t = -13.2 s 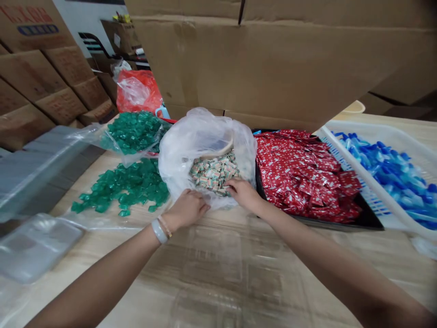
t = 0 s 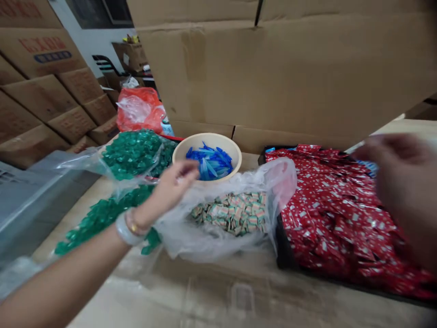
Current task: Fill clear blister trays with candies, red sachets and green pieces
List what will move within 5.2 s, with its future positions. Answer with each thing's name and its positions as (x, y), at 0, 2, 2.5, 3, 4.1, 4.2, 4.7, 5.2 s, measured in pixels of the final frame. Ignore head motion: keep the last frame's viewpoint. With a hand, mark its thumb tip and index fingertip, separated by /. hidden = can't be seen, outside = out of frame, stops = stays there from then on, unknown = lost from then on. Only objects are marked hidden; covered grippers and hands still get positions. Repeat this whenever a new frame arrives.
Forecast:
small green-and-white wrapped candy: hidden hidden hidden hidden (248, 213) (250, 214) (255, 206) hidden
right hand: (363, 145)/(356, 144) (261, 210)/(260, 206) unknown

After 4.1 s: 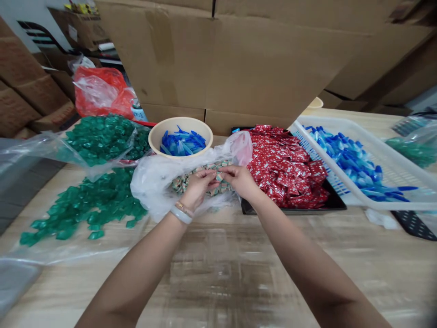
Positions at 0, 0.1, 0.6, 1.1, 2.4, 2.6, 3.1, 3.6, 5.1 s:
small green-and-white wrapped candy: (218, 175) (219, 175) (223, 169) hidden (220, 171) (218, 174) (216, 177) (216, 177) (218, 238)
left hand: (218, 173)/(218, 174) (217, 174)/(217, 174) (222, 169)/(222, 167) (213, 178)/(212, 178) (218, 176)/(216, 171) (218, 177)/(217, 173) (221, 180)/(221, 174) (217, 182)/(217, 172) (215, 243)/(219, 242)
right hand: (222, 174)/(219, 171) (223, 173)/(220, 169) (222, 170)/(218, 167) (229, 173)/(227, 168) (220, 173)/(222, 171) (220, 175)/(217, 172) (221, 179)/(214, 170) (220, 181)/(215, 174) (225, 241)/(221, 238)

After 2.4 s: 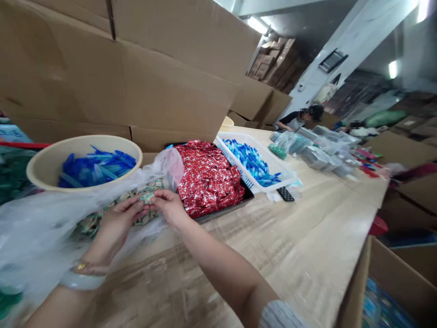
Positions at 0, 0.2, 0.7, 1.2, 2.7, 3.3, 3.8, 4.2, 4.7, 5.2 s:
small green-and-white wrapped candy: (147, 197) (145, 201) (143, 204) (144, 204) (155, 276) (158, 277) stops
left hand: (145, 203)/(144, 197) (145, 204)/(145, 199) (147, 207)/(150, 199) (145, 210)/(146, 198) (148, 288)/(155, 282) (151, 283)/(156, 284) (131, 230)/(134, 221) (156, 204)/(158, 199) (140, 210)/(143, 210) (141, 205)/(143, 204)
right hand: (147, 199)/(151, 196) (148, 201)/(145, 197) (149, 205)/(141, 197) (149, 208)/(141, 202) (163, 276)/(159, 275) (163, 278)/(166, 277) (122, 286)/(139, 274) unknown

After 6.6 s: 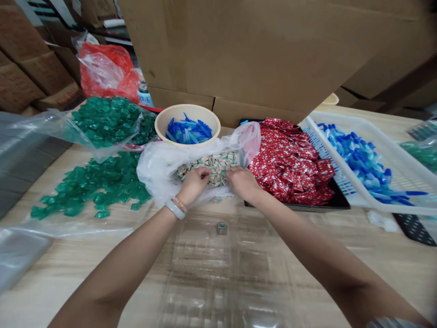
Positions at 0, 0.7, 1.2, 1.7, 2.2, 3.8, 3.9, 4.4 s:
small green-and-white wrapped candy: hidden (205, 172) (211, 183) (220, 215) (229, 293) hidden hidden hidden
left hand: (210, 177)/(214, 174) (207, 173)/(208, 170) (209, 188)/(214, 185) (223, 223)/(221, 205) (214, 313)/(222, 295) unknown
right hand: (229, 179)/(229, 179) (217, 180)/(216, 179) (215, 189)/(215, 193) (223, 221)/(222, 218) (236, 294)/(233, 293) (215, 173)/(213, 172) (216, 173)/(213, 171) (208, 162)/(210, 165)

